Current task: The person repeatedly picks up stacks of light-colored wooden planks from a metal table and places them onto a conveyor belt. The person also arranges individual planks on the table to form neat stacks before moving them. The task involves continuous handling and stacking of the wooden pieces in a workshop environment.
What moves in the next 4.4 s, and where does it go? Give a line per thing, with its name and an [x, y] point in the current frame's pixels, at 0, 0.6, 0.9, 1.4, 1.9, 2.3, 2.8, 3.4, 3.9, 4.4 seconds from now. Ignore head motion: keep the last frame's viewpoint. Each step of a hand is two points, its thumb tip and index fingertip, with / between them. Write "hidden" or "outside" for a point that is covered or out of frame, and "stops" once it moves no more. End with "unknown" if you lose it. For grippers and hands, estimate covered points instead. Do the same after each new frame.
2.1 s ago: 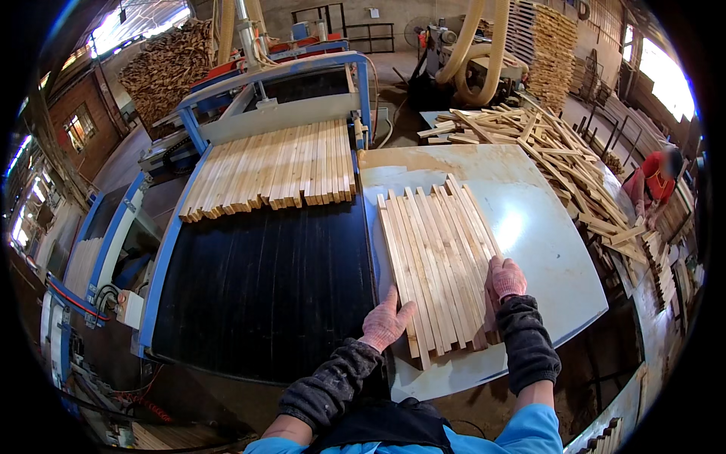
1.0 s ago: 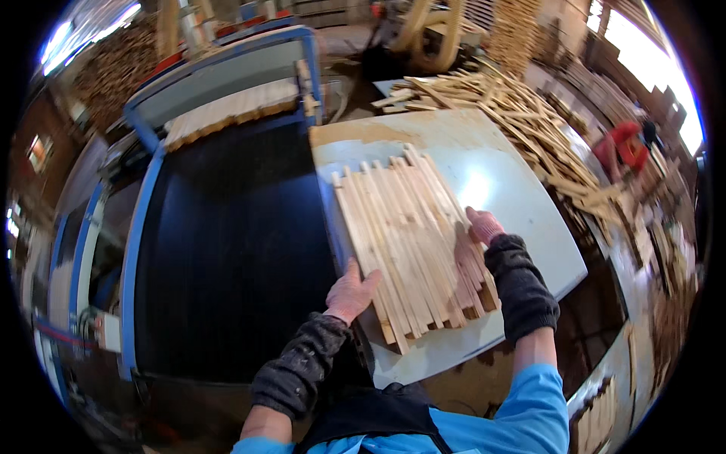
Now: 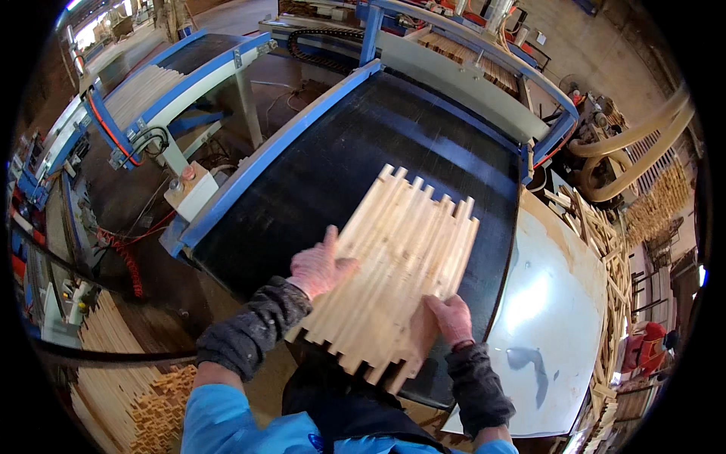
stack of light wooden planks: [391, 276] [303, 209] [314, 206] hidden hidden hidden hidden hidden hidden hidden
left hand: [354, 265]/[328, 232] [260, 205]/[249, 177] [300, 227]/[288, 186] outside outside outside outside [593, 438]/[602, 425] [599, 429]/[607, 416] [601, 432]/[599, 427]
right hand: [429, 298]/[440, 306] [322, 238]/[329, 247] [331, 345]/[324, 337] outside outside outside outside outside outside outside

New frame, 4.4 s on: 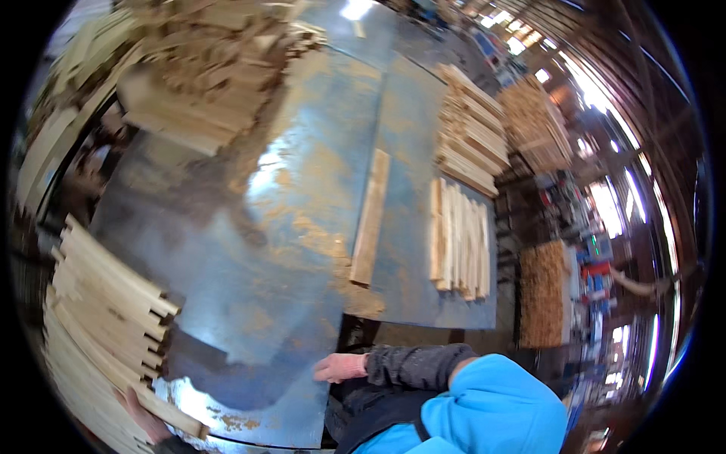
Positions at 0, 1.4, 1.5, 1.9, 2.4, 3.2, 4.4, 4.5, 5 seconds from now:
small bunch of wooden planks: [119, 375] [449, 214] [448, 219] [444, 223] [453, 211] [429, 276] stops
wide stack of light wooden planks: [113, 301] [113, 301] [113, 301] [113, 301] [113, 301] [113, 301] [113, 343] [124, 347] [259, 379]
left hand: [124, 390]/[117, 383] [427, 255]/[413, 225] [427, 258]/[412, 232] [405, 242]/[397, 242] [424, 255]/[418, 259] [175, 426]/[175, 440] [134, 392]/[129, 412] [148, 398]/[142, 417] [300, 437]/[296, 441]
right hand: [317, 377]/[318, 378] [445, 308]/[432, 310] [440, 315]/[429, 316] [414, 316]/[401, 301] [420, 301]/[409, 293] [227, 327]/[217, 303] [137, 277]/[142, 250] [149, 281]/[156, 255] [296, 311]/[296, 289]

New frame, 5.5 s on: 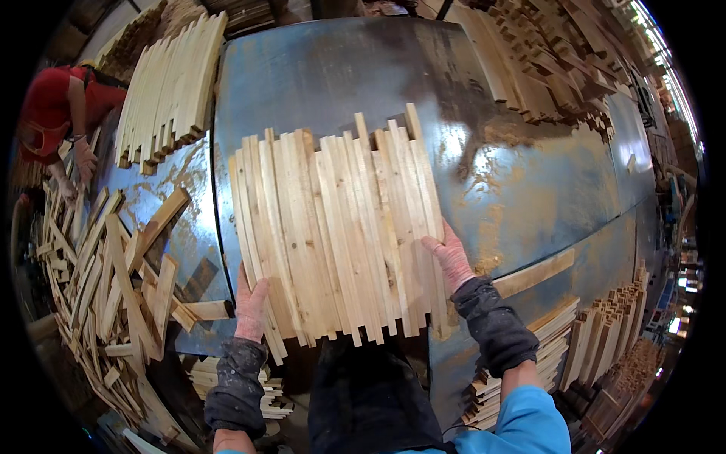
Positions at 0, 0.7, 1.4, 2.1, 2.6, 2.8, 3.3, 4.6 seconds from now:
wide stack of light wooden planks: [338, 236] [334, 275] [225, 431] outside outside outside outside outside
left hand: [263, 282]/[247, 261] [275, 330]/[273, 303] outside outside outside outside outside outside
right hand: [425, 238]/[433, 219] [433, 272]/[430, 256] [322, 411]/[286, 346] outside outside outside outside outside

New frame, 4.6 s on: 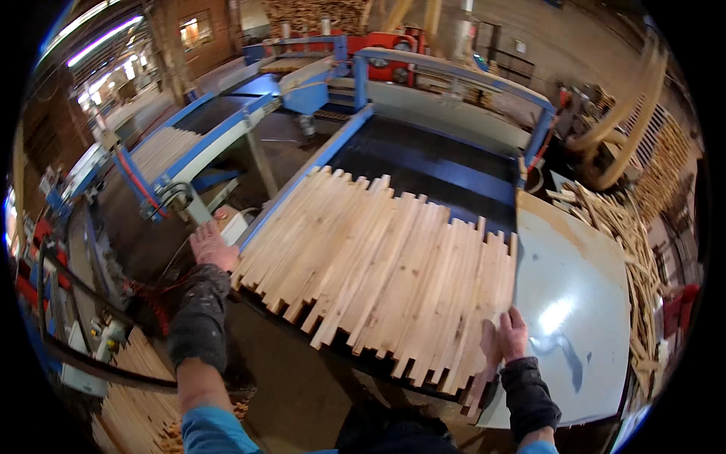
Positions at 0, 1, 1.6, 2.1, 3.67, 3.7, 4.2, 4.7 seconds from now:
wide stack of light wooden planks: [422, 289] [390, 146] stops
left hand: [232, 246]/[207, 220] [338, 439]/[334, 437] outside outside unknown
right hand: [502, 315]/[508, 304] [469, 418]/[480, 401] [457, 410]/[461, 394] outside outside outside outside unknown

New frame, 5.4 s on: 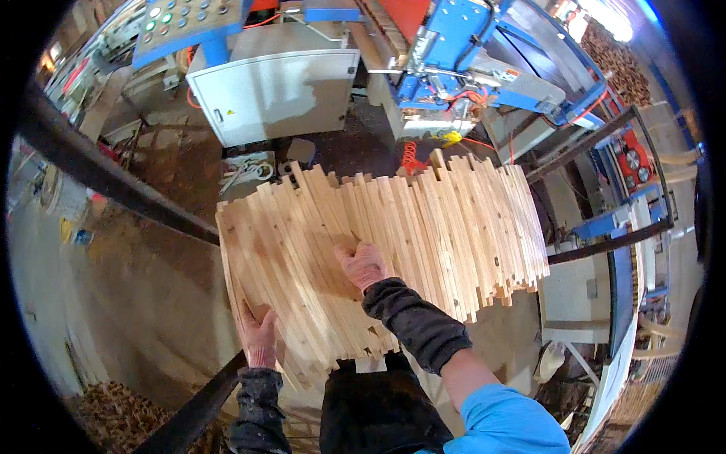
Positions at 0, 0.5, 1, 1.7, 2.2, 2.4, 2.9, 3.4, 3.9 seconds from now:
stack of light wooden planks: [295, 278] [306, 294] [413, 294] [594, 339] [619, 332] [622, 325] [633, 304] [636, 288] [641, 281]
left hand: [272, 314]/[248, 295] [286, 340]/[264, 319] [375, 395]/[327, 366] [580, 361]/[590, 335] [611, 328]/[613, 312] [615, 320]/[616, 305] [625, 303]/[626, 288] [630, 289]/[630, 276] [633, 276]/[631, 267]
right hand: [338, 250]/[357, 245] [356, 267]/[369, 272] [500, 311]/[491, 309] [594, 368]/[588, 367] [607, 359]/[603, 357] [610, 353]/[605, 352] [627, 328]/[622, 327] [635, 309]/[630, 310] [641, 301]/[639, 302]

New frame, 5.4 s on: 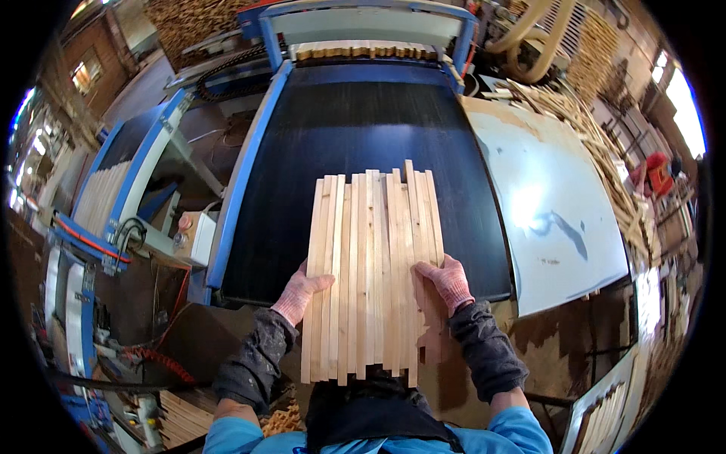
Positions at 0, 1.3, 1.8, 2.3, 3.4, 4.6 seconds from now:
stack of light wooden planks: [372, 276] [374, 296] [381, 323] stops
left hand: [333, 278]/[327, 259] [433, 416]/[430, 403] outside outside outside outside
right hand: [416, 263]/[425, 261] [448, 267]/[444, 250] [433, 413]/[426, 400] outside/[345, 448] outside/[342, 452] outside

